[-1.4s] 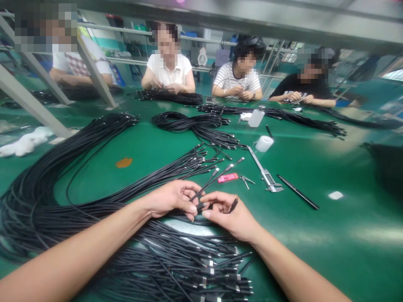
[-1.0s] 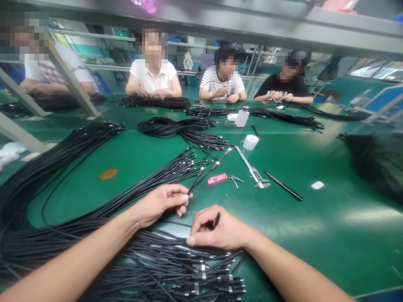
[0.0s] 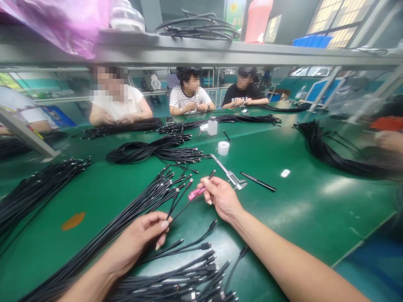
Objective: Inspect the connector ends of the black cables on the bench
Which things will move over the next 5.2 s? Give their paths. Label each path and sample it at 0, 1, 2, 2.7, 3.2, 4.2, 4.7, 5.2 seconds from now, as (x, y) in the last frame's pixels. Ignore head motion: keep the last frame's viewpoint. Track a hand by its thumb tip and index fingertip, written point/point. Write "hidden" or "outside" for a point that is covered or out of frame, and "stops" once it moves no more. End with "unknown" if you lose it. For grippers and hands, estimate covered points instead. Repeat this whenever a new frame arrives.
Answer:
small bunch of black cables: (173, 214) (176, 224) (172, 225) (179, 231) (179, 231) (156, 222) (155, 224) (160, 223)
left hand: (172, 222)/(172, 223) (177, 228)/(169, 239) (172, 225)/(172, 237) (179, 236)/(172, 245) (177, 233)/(172, 245) (161, 223)/(158, 197) (156, 212)/(162, 201) (169, 222)/(169, 208)
right hand: (204, 179)/(203, 183) (189, 204)/(188, 201) (186, 208)/(196, 209) (185, 211)/(189, 209) (187, 208)/(195, 214) (177, 265)/(172, 254) (182, 231)/(184, 239) (214, 190)/(215, 191)

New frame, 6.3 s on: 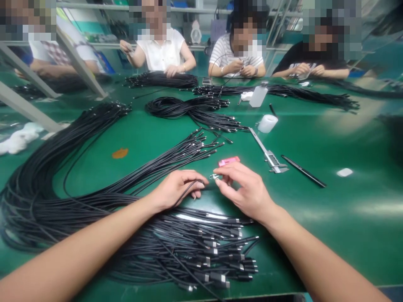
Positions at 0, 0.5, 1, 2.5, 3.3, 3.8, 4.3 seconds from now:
small metal clippers: (217, 177) (214, 183) (213, 185) (213, 187) (221, 178) (219, 180) (217, 184)
small bunch of black cables: (194, 185) (197, 186) (198, 187) (200, 187) (206, 188) stops
left hand: (206, 184)/(209, 186) (208, 188)/(210, 192) (208, 189)/(210, 191) (209, 191)/(209, 193) (209, 189)/(208, 183) (207, 189)/(207, 182) (205, 181)/(202, 175)
right hand: (220, 182)/(212, 175) (215, 188)/(208, 181) (215, 188)/(209, 181) (215, 190)/(207, 184) (220, 182)/(214, 178) (218, 184)/(213, 180) (216, 188)/(210, 183)

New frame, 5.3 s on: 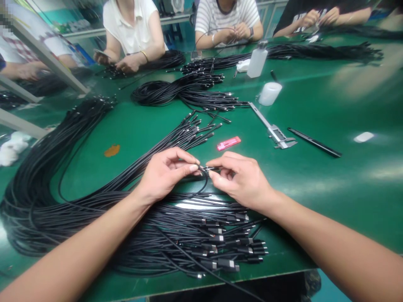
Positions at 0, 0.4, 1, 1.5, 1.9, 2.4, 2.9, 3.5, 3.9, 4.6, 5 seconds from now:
small metal clippers: (212, 169) (212, 169) (213, 164) (238, 133) (244, 134) (242, 137) (249, 136) stops
small bunch of black cables: (204, 174) (205, 173) (204, 173) (221, 197) stops
small bunch of black cables: hidden hidden hidden hidden (154, 153) (149, 152) (124, 133) (232, 127) (199, 155) (201, 156) (204, 155)
left hand: (199, 169)/(195, 164) (199, 169)/(195, 164) (199, 168)/(194, 163) (206, 179)/(206, 167) (206, 192)/(207, 193) (159, 160)/(153, 147) (137, 143)/(126, 143) (244, 148)/(225, 149) (211, 154)/(206, 152) (217, 166)/(206, 164) (218, 164)/(206, 163)
right hand: (211, 173)/(206, 168) (212, 173)/(207, 168) (215, 167)/(209, 163) (238, 137)/(234, 131) (243, 137)/(238, 133) (246, 138)/(239, 135) (231, 146)/(222, 142) (205, 197)/(198, 202) (208, 170)/(210, 181) (218, 145)/(214, 154) (219, 142)/(220, 154)

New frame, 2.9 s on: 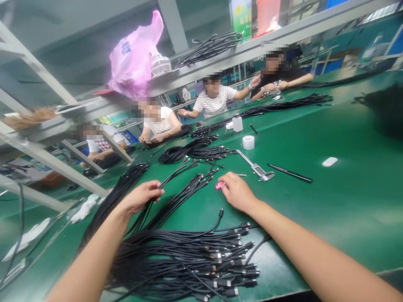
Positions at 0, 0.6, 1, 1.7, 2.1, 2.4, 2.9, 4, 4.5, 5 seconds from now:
small bunch of black cables: (161, 186) (201, 181) (200, 194) stops
left hand: (167, 191)/(161, 192) (213, 187)/(209, 188) (209, 193)/(208, 192) (213, 200)/(208, 200) (213, 199)/(207, 200) (212, 198)/(206, 199) (212, 199)/(210, 197) (212, 200)/(209, 200) stops
right hand: (224, 185)/(219, 183) (208, 224)/(204, 229) (209, 205)/(212, 213) (212, 186)/(212, 192) (212, 184)/(217, 192) (215, 182)/(217, 183) (208, 197)/(209, 190) (211, 187)/(212, 191) (211, 188)/(211, 187) (208, 193)/(209, 194)

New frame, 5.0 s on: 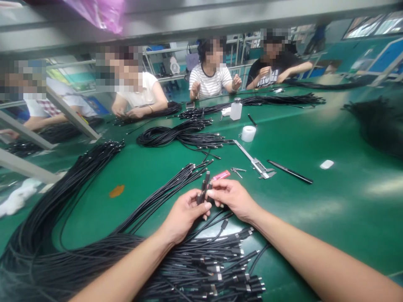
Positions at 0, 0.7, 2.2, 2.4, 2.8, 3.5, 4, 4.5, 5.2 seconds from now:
small bunch of black cables: (203, 195) (206, 200) (204, 195) (204, 195) (206, 196) (208, 199) (203, 194) (206, 203) (204, 198)
left hand: (214, 204)/(209, 200) (219, 212)/(211, 206) (212, 201)/(206, 201) (213, 201)/(207, 199) (213, 198)/(209, 199) (216, 203)/(213, 199) (209, 202)/(204, 192) (214, 214)/(204, 204) (213, 207)/(203, 202)
right hand: (208, 193)/(206, 192) (212, 190)/(211, 180) (211, 194)/(208, 179) (212, 192)/(209, 178) (216, 182)/(217, 186) (213, 189)/(211, 186) (214, 188)/(211, 185) (209, 199)/(210, 199) (208, 195)/(211, 200)

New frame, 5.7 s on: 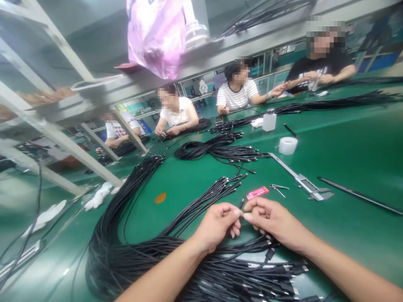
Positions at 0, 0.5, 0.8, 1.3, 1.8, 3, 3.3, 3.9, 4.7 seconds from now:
small bunch of black cables: (240, 212) (245, 219) (248, 220) (257, 259) hidden hidden hidden hidden hidden
small bunch of black cables: hidden hidden hidden (192, 210) (202, 205) (193, 180) (195, 176) (240, 207) (233, 204)
left hand: (245, 210)/(242, 218) (251, 222)/(245, 223) (250, 221)/(247, 227) (260, 275)/(258, 270) (201, 219)/(198, 192) (200, 192)/(188, 191) (203, 185)/(194, 183) (252, 214)/(247, 219) (242, 211)/(238, 209)
right hand: (244, 214)/(247, 215) (245, 210)/(247, 218) (245, 209)/(256, 223) (249, 205)/(255, 218) (272, 278)/(249, 255) (270, 268)/(251, 252) (270, 267)/(250, 253) (250, 226)/(250, 225) (256, 190)/(252, 195)

